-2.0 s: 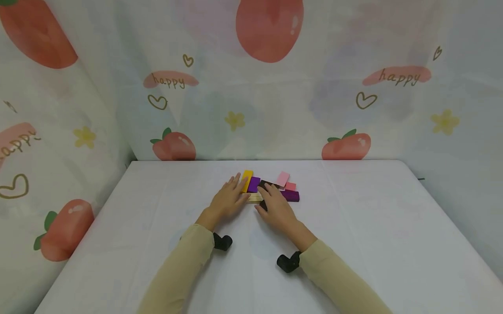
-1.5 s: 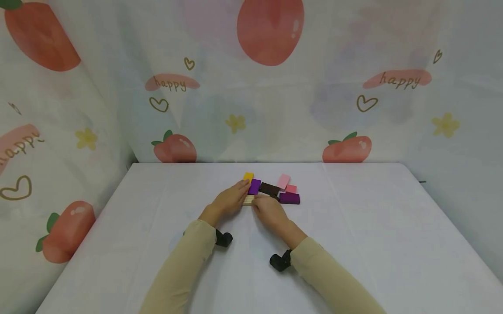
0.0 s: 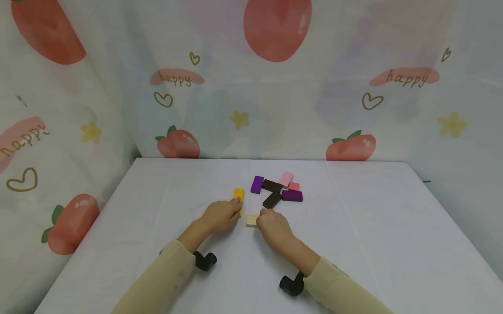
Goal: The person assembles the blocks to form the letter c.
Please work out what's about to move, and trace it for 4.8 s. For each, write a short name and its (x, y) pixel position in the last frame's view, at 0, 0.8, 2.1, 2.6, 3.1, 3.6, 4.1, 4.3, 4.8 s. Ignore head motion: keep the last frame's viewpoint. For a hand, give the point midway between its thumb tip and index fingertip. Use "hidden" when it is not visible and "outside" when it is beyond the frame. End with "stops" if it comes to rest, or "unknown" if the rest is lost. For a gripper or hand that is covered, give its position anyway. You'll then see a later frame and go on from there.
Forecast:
yellow block: (238, 199) (238, 211) (242, 224) stops
natural wood block: (253, 221) (256, 230) (260, 246) (256, 252) (252, 253) (250, 253) (248, 253) (249, 253) (252, 257)
left hand: (251, 207) (251, 220) (255, 233) stops
right hand: (268, 223) (272, 232) (275, 252) (270, 259) (263, 261) (259, 261) (259, 262) (259, 262) (270, 229)

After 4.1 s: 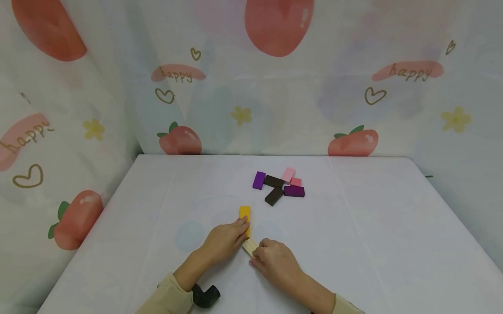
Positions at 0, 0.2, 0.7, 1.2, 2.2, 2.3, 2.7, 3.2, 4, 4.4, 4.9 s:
dark brown block: (273, 196) (273, 196) (273, 196) (272, 197) (270, 199) (270, 199) (267, 200) (261, 200) (253, 201) (250, 200) (248, 199)
right hand: (261, 257) (261, 257) (271, 225) (279, 204) (280, 200) (279, 201) (276, 203) (270, 203) (263, 203) (260, 202) (259, 202)

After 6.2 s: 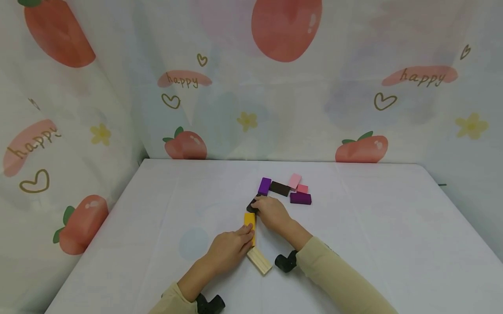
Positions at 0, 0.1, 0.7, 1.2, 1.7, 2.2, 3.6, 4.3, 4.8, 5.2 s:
dark plum block: (300, 198) (300, 198) (300, 198) (300, 198) (300, 198) (301, 199) (301, 216) (298, 233) (296, 245) (293, 257)
left hand: (263, 237) (262, 237) (261, 233) (264, 237) (267, 247) (272, 265) stops
right hand: (263, 207) (263, 207) (264, 203) (280, 199) (300, 199) (309, 201) (310, 220) (308, 235) (306, 247) (304, 258)

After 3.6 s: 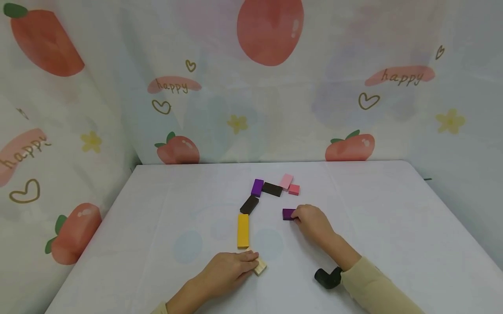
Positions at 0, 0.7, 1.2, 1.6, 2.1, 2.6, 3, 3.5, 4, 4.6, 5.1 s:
dark plum block: (290, 214) (287, 230) (285, 241) (283, 252) (280, 262) (278, 268) (278, 269) (276, 270) stops
right hand: (301, 218) (299, 233) (298, 244) (296, 255) (293, 267) (291, 272) (291, 272) (289, 274) (289, 278) (289, 278) (283, 281)

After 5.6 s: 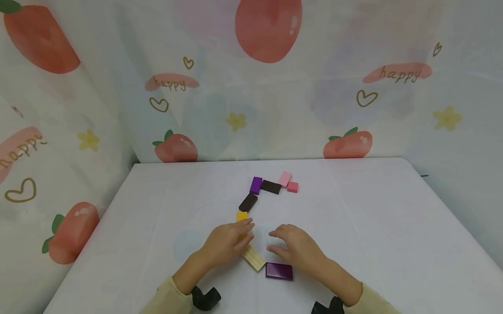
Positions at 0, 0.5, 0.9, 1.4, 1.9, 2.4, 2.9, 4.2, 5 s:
bright violet block: (256, 185) (256, 185) (256, 185) (256, 185) (255, 184) (256, 185) (261, 188) (267, 200) (265, 200)
left hand: (263, 230) (260, 213) (262, 208) stops
right hand: (277, 242) (278, 212) (281, 200) (282, 192) (267, 189) (266, 192) (273, 195) (277, 206) (274, 205)

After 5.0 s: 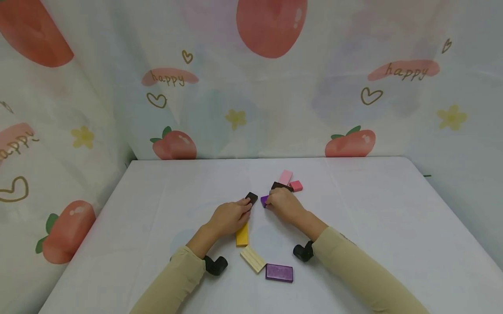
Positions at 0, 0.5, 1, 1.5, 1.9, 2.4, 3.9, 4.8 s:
bright violet block: (266, 201) (264, 197) (262, 194) (261, 193) (261, 191) (261, 192) (267, 192) (267, 192)
right hand: (275, 205) (274, 200) (273, 197) (273, 194) (273, 193) (272, 193) (278, 190) (292, 190)

